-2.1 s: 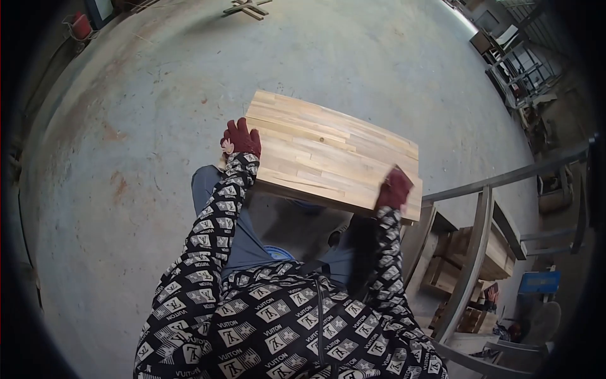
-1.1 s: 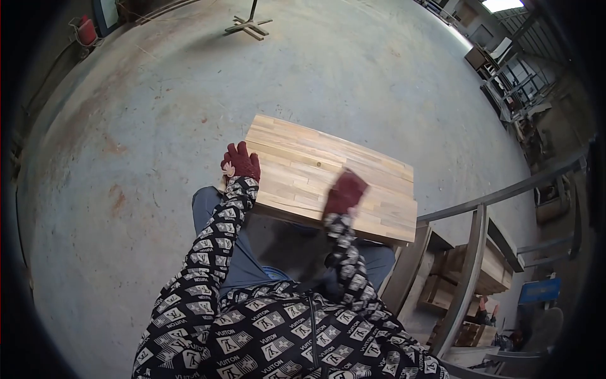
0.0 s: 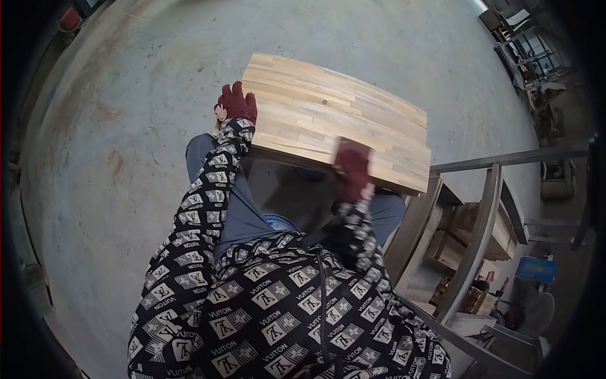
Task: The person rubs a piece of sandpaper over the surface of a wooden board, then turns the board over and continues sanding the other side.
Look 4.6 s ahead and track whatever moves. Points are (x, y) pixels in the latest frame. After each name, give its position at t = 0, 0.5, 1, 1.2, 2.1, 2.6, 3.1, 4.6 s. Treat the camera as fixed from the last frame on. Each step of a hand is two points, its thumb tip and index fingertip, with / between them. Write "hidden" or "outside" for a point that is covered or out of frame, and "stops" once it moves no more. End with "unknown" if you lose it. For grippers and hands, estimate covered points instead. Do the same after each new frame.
reddish-brown sandpaper: (353, 155) (314, 142) (418, 178) (337, 144) (318, 143) (375, 151) (420, 171) (407, 169)
right hand: (341, 174)/(343, 154) (307, 161)/(310, 140) (409, 174)/(416, 164) (326, 161)/(331, 142) (311, 158)/(312, 140) (361, 156)/(367, 145) (405, 173)/(410, 164) (390, 178)/(397, 163)

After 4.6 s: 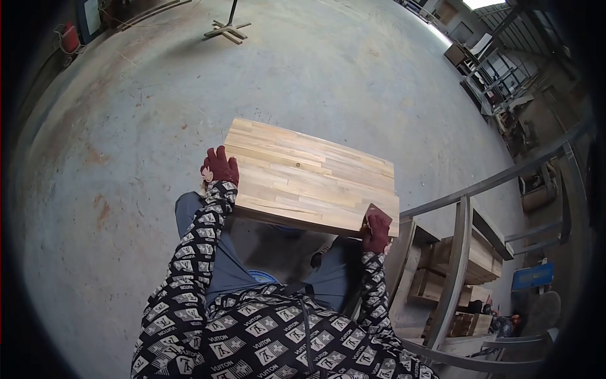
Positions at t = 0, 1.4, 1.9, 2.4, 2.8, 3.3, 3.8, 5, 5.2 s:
reddish-brown sandpaper: (377, 218) (387, 220) (296, 210) (357, 209) (369, 215) (301, 207) (374, 211) (335, 191) (381, 199)
right hand: (362, 227)/(367, 213) (374, 226)/(379, 215) (293, 224)/(291, 209) (343, 215)/(348, 205) (360, 223)/(362, 211) (295, 222)/(296, 206) (361, 206)/(363, 203) (323, 200)/(325, 187) (370, 200)/(375, 192)

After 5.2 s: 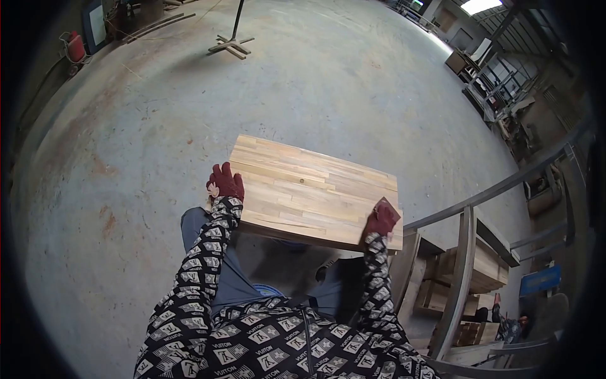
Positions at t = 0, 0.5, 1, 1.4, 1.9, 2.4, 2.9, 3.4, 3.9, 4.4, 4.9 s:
reddish-brown sandpaper: (384, 212) (348, 203) (297, 195) (391, 207) (328, 204) (326, 201) (388, 211) (349, 210) (303, 208) (384, 214) (362, 214)
right hand: (373, 214)/(379, 206) (332, 217)/(340, 206) (308, 211)/(307, 204) (380, 199)/(385, 204) (314, 214)/(319, 200) (307, 212)/(313, 202) (368, 218)/(380, 209) (333, 218)/(339, 203) (292, 220)/(296, 202) (369, 213)/(378, 204) (346, 220)/(353, 208)

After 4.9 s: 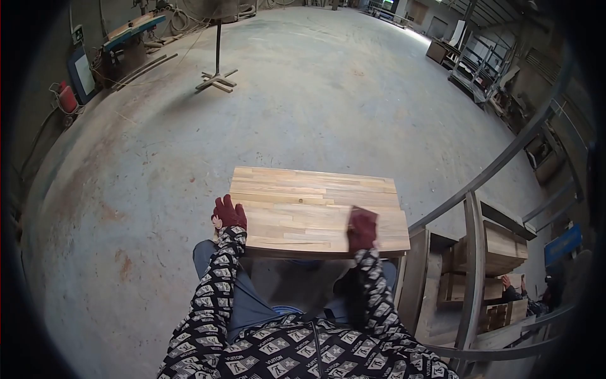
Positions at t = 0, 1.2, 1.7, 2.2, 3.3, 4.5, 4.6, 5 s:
reddish-brown sandpaper: (363, 222) (309, 226) (393, 222) (320, 226) (370, 227) (298, 238) (299, 238) (255, 229)
left hand: (239, 206)/(228, 197) (238, 206)/(226, 197) (238, 206)/(227, 197) (238, 207)/(227, 197) (238, 206)/(227, 197) (302, 256)/(301, 235) (303, 256)/(304, 237) (262, 233)/(255, 229)
right hand: (349, 230)/(353, 217) (296, 238)/(298, 223) (379, 224)/(385, 214) (308, 239)/(311, 224) (352, 235)/(360, 222) (299, 255)/(293, 234) (321, 235)/(317, 218) (361, 221)/(365, 212)

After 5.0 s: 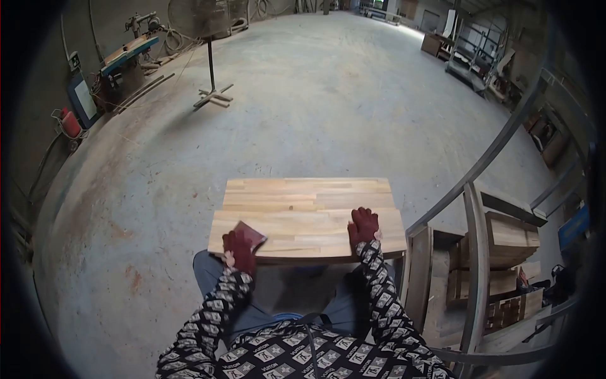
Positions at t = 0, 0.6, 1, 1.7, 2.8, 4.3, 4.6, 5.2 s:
reddish-brown sandpaper: (247, 238) (302, 232) (302, 222) (292, 222) (277, 224) (244, 225) (291, 222) (248, 224)
left hand: (254, 241)/(247, 238) (307, 243)/(309, 231) (309, 236)/(304, 228) (301, 234)/(296, 226) (285, 232)/(283, 223) (256, 229)/(253, 220) (302, 239)/(300, 228) (261, 234)/(259, 225)

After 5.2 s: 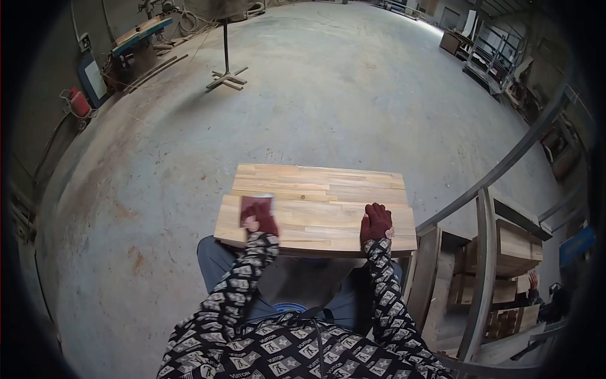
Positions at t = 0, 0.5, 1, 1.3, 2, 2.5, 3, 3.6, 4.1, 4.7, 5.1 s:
reddish-brown sandpaper: (257, 211) (265, 232) (322, 241) (248, 232) (258, 238) (330, 237) (290, 221) (252, 211) (293, 219) (322, 227) (265, 197)
left hand: (270, 222)/(268, 213) (271, 241)/(271, 231) (329, 255)/(333, 243) (260, 241)/(257, 229) (265, 250)/(265, 237) (339, 249)/(341, 240) (293, 229)/(291, 220) (264, 218)/(261, 209) (299, 229)/(300, 220) (328, 232)/(332, 225) (271, 207)/(270, 199)

